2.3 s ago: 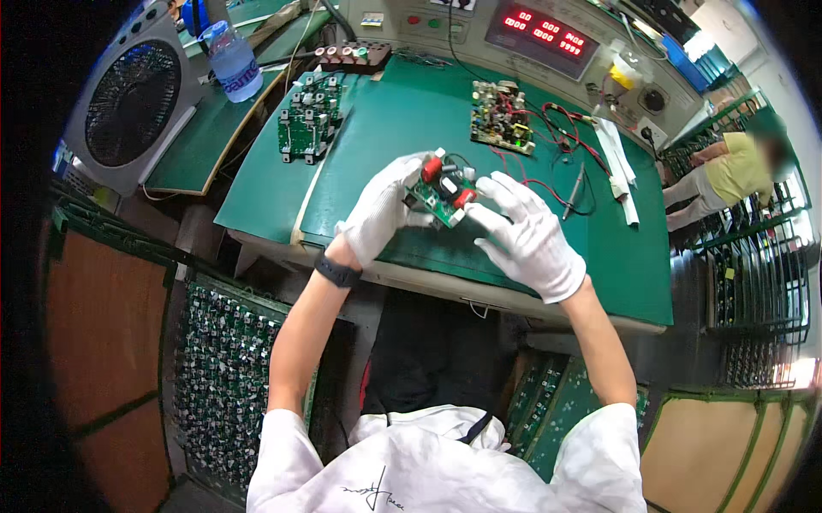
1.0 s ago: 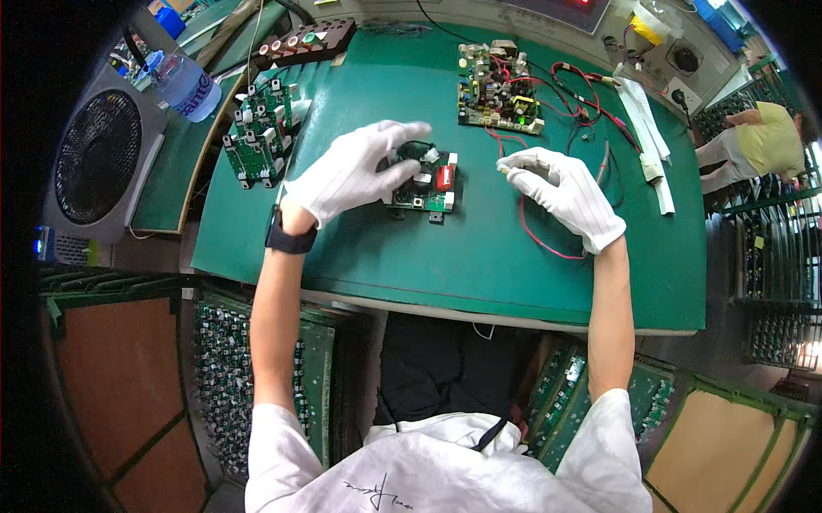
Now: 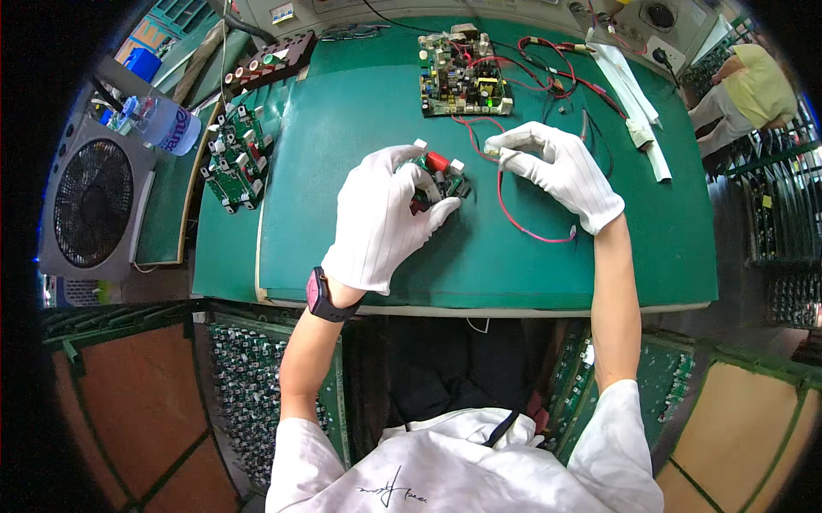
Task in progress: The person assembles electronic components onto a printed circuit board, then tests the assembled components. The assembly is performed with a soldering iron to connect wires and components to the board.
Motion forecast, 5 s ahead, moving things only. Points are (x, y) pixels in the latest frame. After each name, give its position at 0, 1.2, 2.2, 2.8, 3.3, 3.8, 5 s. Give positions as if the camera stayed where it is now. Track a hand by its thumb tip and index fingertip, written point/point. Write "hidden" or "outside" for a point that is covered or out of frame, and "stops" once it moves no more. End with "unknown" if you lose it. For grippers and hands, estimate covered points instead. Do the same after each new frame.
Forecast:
red cable with white plug: (489, 149) (439, 159) (436, 167) (434, 169) (434, 175) (431, 180) (432, 194)
left hand: (442, 205)/(424, 188) (450, 207)/(437, 195) (444, 203)/(441, 189) (446, 204)/(440, 192) (445, 203)/(438, 194) (452, 211)/(444, 195) (457, 215)/(448, 197)
right hand: (505, 158)/(493, 142) (465, 159)/(458, 149) (456, 155)/(440, 149) (454, 156)/(437, 151) (459, 160)/(444, 157) (461, 167)/(444, 161) (465, 180)/(447, 171)

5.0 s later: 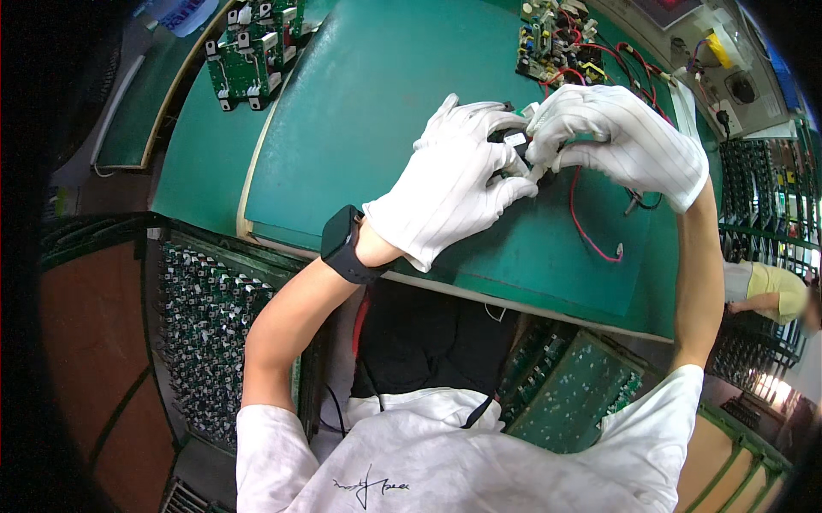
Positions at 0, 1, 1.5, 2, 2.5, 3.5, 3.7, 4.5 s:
red cable with white plug: (538, 169) (540, 171) (538, 172) (538, 173) (540, 172) (549, 156) (547, 156) (541, 164)
right hand: (558, 163)/(543, 145) (556, 159)/(544, 148) (566, 172)/(551, 153) (565, 174)/(550, 152) (564, 175)/(555, 147) (564, 154)/(557, 138) (567, 147)/(556, 135) (567, 161)/(555, 146)

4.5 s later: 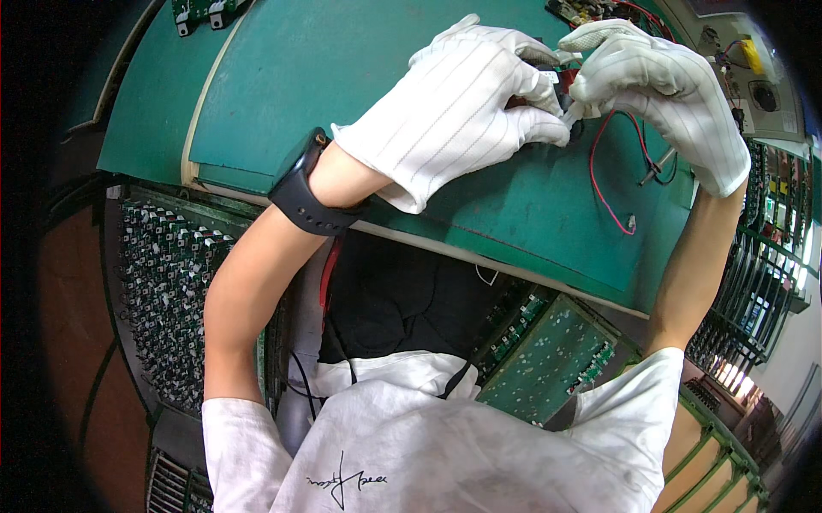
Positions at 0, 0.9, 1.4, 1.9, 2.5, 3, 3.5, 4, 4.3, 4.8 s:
small green circuit board with red capacitors: (560, 83) (557, 88) (558, 85) (556, 88) (559, 88) (562, 89) (564, 90) (569, 83) (578, 98) (582, 120)
red cable with white plug: (574, 112) (583, 115) (575, 115) (574, 111) (574, 120) (585, 105) (615, 98) (635, 112) (632, 125) (630, 151)
left hand: (555, 136)/(541, 112) (556, 134)/(548, 112) (554, 132)/(538, 111) (558, 135)/(534, 100) (555, 129)/(541, 109) (557, 134)/(530, 100) (553, 124)/(534, 94) (564, 120)/(560, 94) (586, 104)/(570, 82) (565, 138)/(590, 140)
right hand: (608, 114)/(594, 94) (610, 122)/(588, 104) (615, 117)/(608, 95) (599, 108)/(594, 86) (611, 125)/(602, 102) (612, 106)/(595, 87) (637, 114)/(618, 84) (646, 125)/(634, 92) (638, 136)/(631, 107) (632, 157)/(623, 130)

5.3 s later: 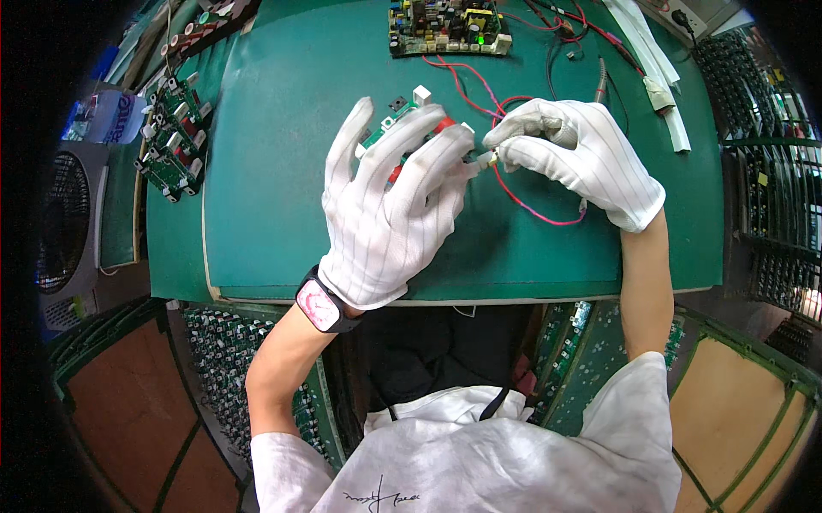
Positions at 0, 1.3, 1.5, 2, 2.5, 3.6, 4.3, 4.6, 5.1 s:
small green circuit board with red capacitors: (411, 139) (443, 145) (443, 145) (443, 145) (443, 145) (439, 159) (444, 152) stops
red cable with white plug: (489, 158) (495, 124) stops
thin pink wire with small connector: (511, 195) (511, 195) (511, 195) (549, 153) (455, 85) (451, 45) (444, 42) (437, 48) (401, 56)
gray test probe with black cord: (601, 82) (601, 82) (601, 82) (666, 124) (597, 162) (599, 93) (575, 91) (571, 85) (546, 111)
left hand: (449, 170)/(462, 146) (400, 182)/(375, 82) (507, 285)/(514, 251) (592, 253)/(593, 246) (325, 139)/(353, 126) (393, 118)/(396, 110) (406, 157)/(400, 138) (398, 155)/(400, 138) (393, 175)/(398, 153)
right hand: (505, 154)/(498, 139) (607, 120)/(612, 138) (567, 89)/(591, 108) (645, 98)/(631, 113) (586, 125)/(564, 171) (617, 65)/(565, 64) (579, 66)/(538, 77) (561, 60)/(527, 78) (518, 113)/(509, 110)

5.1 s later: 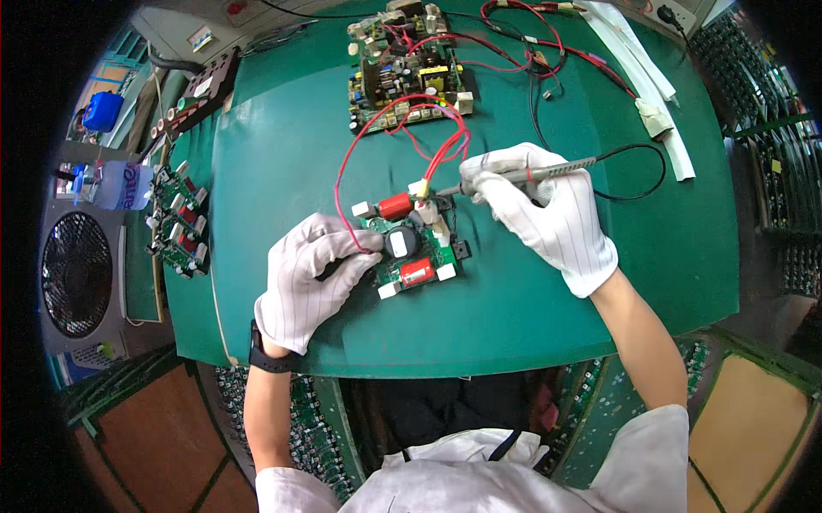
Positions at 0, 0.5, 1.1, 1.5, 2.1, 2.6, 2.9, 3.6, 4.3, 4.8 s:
thin pink wire with small connector: (363, 130) (341, 136) (376, 151) (364, 137) (380, 157) (344, 149) (309, 160) (345, 167) (338, 174) (360, 172)
gray test probe with black cord: (514, 176) (509, 166) (527, 193) (521, 180) (533, 208) (523, 114) (367, 159) (396, 172) (375, 189) (388, 205)
left hand: (371, 259)/(370, 240) (351, 253)/(349, 240) (383, 263)/(376, 257) (361, 245)/(359, 234) (382, 262)/(377, 254) (368, 247)/(361, 236) (375, 252)/(365, 239) (384, 256)/(378, 244) (368, 248)/(362, 234) (378, 248)/(362, 245)
right hand: (484, 183)/(477, 178) (459, 196)/(458, 187) (481, 200)/(471, 195) (482, 188)/(477, 194) (488, 220)/(480, 227) (511, 93)/(483, 101) (360, 192)/(384, 179) (391, 206)/(402, 190) (371, 226)/(392, 204) (395, 251)/(395, 234)

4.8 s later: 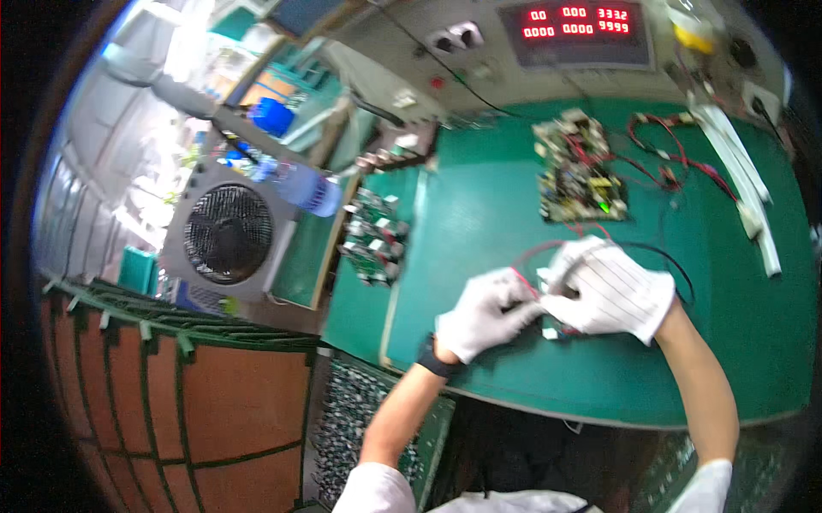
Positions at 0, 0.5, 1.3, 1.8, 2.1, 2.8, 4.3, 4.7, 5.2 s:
small green circuit board with red capacitors: (555, 314) (555, 314) (555, 314) (583, 287) (580, 290) (584, 292) (502, 311) (458, 332) (423, 337)
red cable with white plug: (596, 261) (596, 261) (596, 261) (600, 279) (599, 278) (596, 234) (622, 301) stops
thin pink wire with small connector: (537, 248) (527, 253) (641, 331) (641, 331) (641, 331) (641, 331) (641, 331) hidden hidden
gray test probe with black cord: (565, 273) (559, 278) (713, 260) (702, 276) (692, 291) stops
left hand: (542, 307)/(530, 302) (537, 311)/(532, 301) (663, 407)/(649, 398) (604, 301)/(595, 279) (601, 302)/(595, 290) (607, 303)/(601, 297) (492, 324)/(494, 293) (422, 333)/(436, 321) (389, 324)/(405, 309)
right hand: (557, 309)/(560, 297) (546, 313)/(559, 296) (710, 224)/(719, 245) (616, 280)/(600, 259) (604, 301)/(600, 269) (612, 254)/(611, 242) (460, 269)/(506, 265) (398, 330)/(427, 276) (383, 318)/(407, 302)

